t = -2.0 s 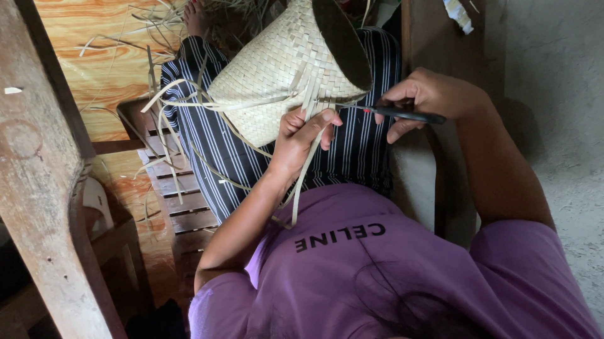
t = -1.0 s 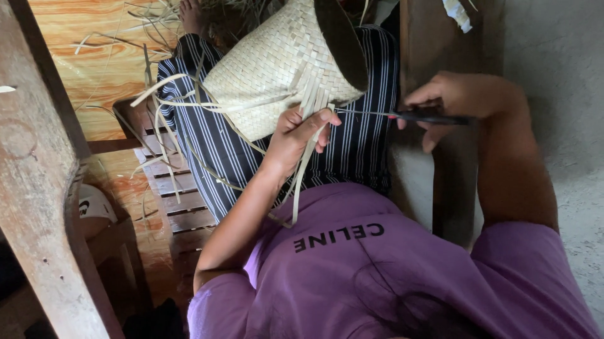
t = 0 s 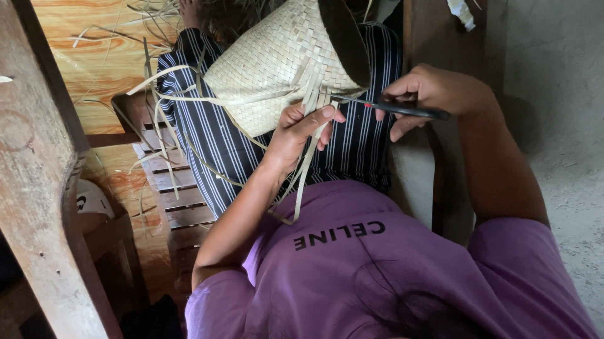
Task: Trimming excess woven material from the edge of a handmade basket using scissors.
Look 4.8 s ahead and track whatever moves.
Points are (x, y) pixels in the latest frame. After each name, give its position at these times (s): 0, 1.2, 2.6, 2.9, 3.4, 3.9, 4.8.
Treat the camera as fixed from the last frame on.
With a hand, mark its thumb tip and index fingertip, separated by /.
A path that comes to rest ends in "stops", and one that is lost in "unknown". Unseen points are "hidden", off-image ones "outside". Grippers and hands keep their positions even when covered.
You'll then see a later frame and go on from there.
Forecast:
right hand: (394, 142)/(382, 122) (404, 148)/(380, 122) (389, 139)/(378, 121) (386, 139)/(377, 118) (383, 141)/(380, 120) (377, 138)/(386, 113) (380, 133)/(383, 112)

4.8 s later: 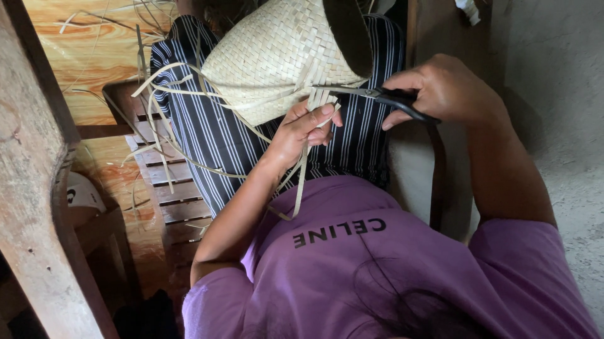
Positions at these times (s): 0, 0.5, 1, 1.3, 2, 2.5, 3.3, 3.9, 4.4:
black-handled scissors: (379, 95) (401, 96) (400, 99) (395, 100) (373, 95) stops
left hand: (331, 108)/(339, 125) (324, 117)/(328, 135) (321, 120)/(329, 139) (323, 122)/(330, 141) (329, 125)/(338, 137) (326, 111)/(345, 114) (319, 96)/(338, 108) (319, 100)/(333, 114) (320, 103)/(335, 116)
right hand: (384, 132)/(387, 110) (418, 138)/(400, 108) (417, 143)/(399, 117) (408, 140)/(398, 120) (387, 135)/(378, 114) (381, 138)/(394, 120) (380, 130)/(394, 104) (379, 136)/(382, 108) (378, 137)/(387, 116)

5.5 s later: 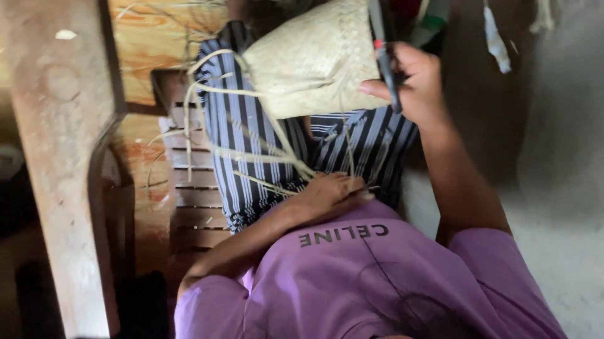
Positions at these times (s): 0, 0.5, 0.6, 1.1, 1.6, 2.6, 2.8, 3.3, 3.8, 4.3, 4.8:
woven straw basket: (316, 64) (357, 50) (345, 60) (335, 69) (330, 71) (333, 78) (334, 80) (333, 77) (335, 86) (328, 75) (329, 66)
black-handled scissors: (381, 52) (454, 29) (435, 41) (404, 72) (401, 70) (419, 64) (433, 53) (429, 48) (421, 62) (412, 57) (408, 68)
bunch of long straw strips: (288, 155) (230, 54) outside outside hidden hidden hidden hidden hidden hidden hidden
small bunch of straw strips: hidden hidden hidden hidden (296, 146) (296, 146) (296, 146) (296, 146) (296, 146) (296, 146) (265, 118)
left hand: (368, 199)/(361, 192) (246, 58)/(262, 51) outside outside (194, 102)/(187, 80) (256, 21)/(261, 0) (218, 47)/(218, 53) (194, 93)/(198, 103) (227, 34)/(225, 36) (192, 36)/(163, 7) (355, 120)/(345, 103)
right hand: (357, 87)/(375, 62) (404, 63)/(425, 44) (393, 81)/(412, 54) (374, 101)/(388, 77) (368, 106)/(384, 76) (382, 93)/(395, 70) (394, 83)/(408, 61) (391, 81)/(404, 57) (386, 92)/(396, 68) (381, 86)/(393, 61) (373, 101)/(385, 70)

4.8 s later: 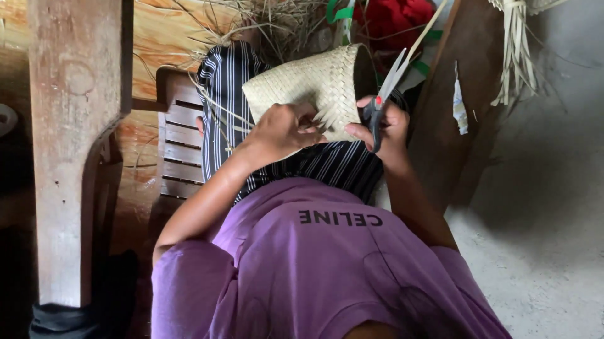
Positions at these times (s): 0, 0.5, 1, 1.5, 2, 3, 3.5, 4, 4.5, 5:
woven straw basket: (310, 91) (312, 108) (313, 106) (328, 101) (326, 102) (322, 101) (322, 94) (330, 94) (333, 116) (327, 119)
black-handled scissors: (377, 105) (382, 118) (370, 109) (397, 174) (395, 175) (377, 150) (373, 150) (375, 156) (380, 169) (392, 181)
small bunch of straw strips: (247, 125) (326, 164) (327, 164) (324, 167) (321, 171) (318, 173) (317, 171) (320, 173) (315, 176) (309, 178)
left hand: (322, 143)/(317, 127) (350, 136)/(347, 147) (350, 140)/(347, 146) (351, 139)/(352, 143) (349, 140)/(338, 150) (348, 141)/(350, 141) (347, 139)/(349, 140) (348, 145)/(351, 148) (350, 147)/(355, 153) (345, 153)/(344, 164)
right hand: (344, 128)/(358, 103) (358, 145)/(366, 118) (355, 137)/(365, 112) (395, 205)/(403, 189) (404, 206)/(395, 190) (384, 183)/(382, 165) (377, 181)/(376, 163) (377, 190)/(380, 170) (386, 206)/(381, 186) (400, 220)/(391, 194)

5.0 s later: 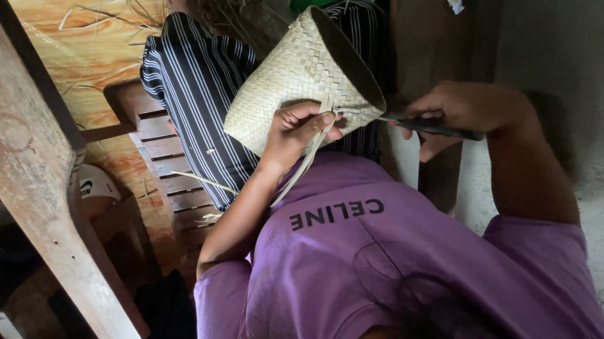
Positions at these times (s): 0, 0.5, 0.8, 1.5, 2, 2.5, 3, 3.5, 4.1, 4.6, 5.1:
woven straw basket: (301, 85) (297, 85) (292, 90) (290, 89) (291, 87) (291, 87) (289, 86) (287, 86) stops
black-handled scissors: (399, 122) (377, 120) (412, 127) (369, 117) (365, 115) (364, 115) (392, 121) (396, 118) (366, 113) (356, 114) (367, 113)
small bunch of straw strips: (308, 155) (304, 156) (301, 160) (302, 158) (301, 157) (298, 156) (294, 158) (295, 158) (292, 159) stops
left hand: (336, 116)/(339, 128) (330, 116)/(333, 117) (329, 121)/(331, 131) (330, 117)/(334, 118) (329, 116)/(336, 110) (326, 116)/(332, 113) (326, 123)/(319, 136) (326, 123)/(338, 117) (326, 122)/(333, 115) stops
right hand: (423, 162)/(403, 137) (390, 155)/(388, 140) (436, 159)/(419, 147) (382, 152)/(384, 138) (376, 146)/(376, 133) (369, 148)/(386, 134) (418, 164)/(400, 136) (417, 153)/(402, 139) (383, 152)/(380, 133) (366, 151)/(381, 134) (379, 141)/(378, 132)

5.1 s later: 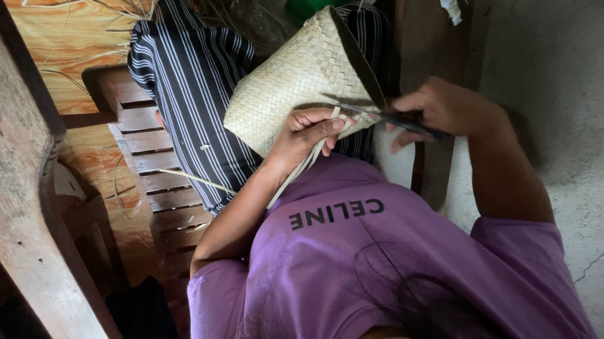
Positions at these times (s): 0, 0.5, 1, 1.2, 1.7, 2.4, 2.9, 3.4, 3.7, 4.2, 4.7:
woven straw basket: (304, 85) (309, 93) (341, 104) (386, 54) (366, 80) (279, 100) (274, 116) (264, 133) (261, 136) (261, 138) (262, 148)
black-handled scissors: (382, 115) (371, 53) (384, 34) (404, 11) (336, 26) (346, 62) (308, 148) (299, 173) (296, 173) (298, 178) (297, 181)
left hand: (343, 123)/(349, 116) (344, 135)/(354, 132) outside outside (327, 108)/(341, 70) (267, 133)/(256, 112) (255, 158)/(253, 137) (253, 189)/(251, 178) (265, 192)/(252, 183) (269, 198)/(261, 200) (271, 197)/(267, 192)
right hand: (394, 142)/(392, 134) (349, 105)/(356, 72) (368, 100)/(370, 56) (392, 81)/(391, 30) (360, 72)/(324, 28) (326, 120)/(329, 73) (307, 182)/(316, 142) (299, 195)/(306, 160) (293, 192)/(307, 161) (295, 205)/(307, 161) (296, 204)/(299, 168)

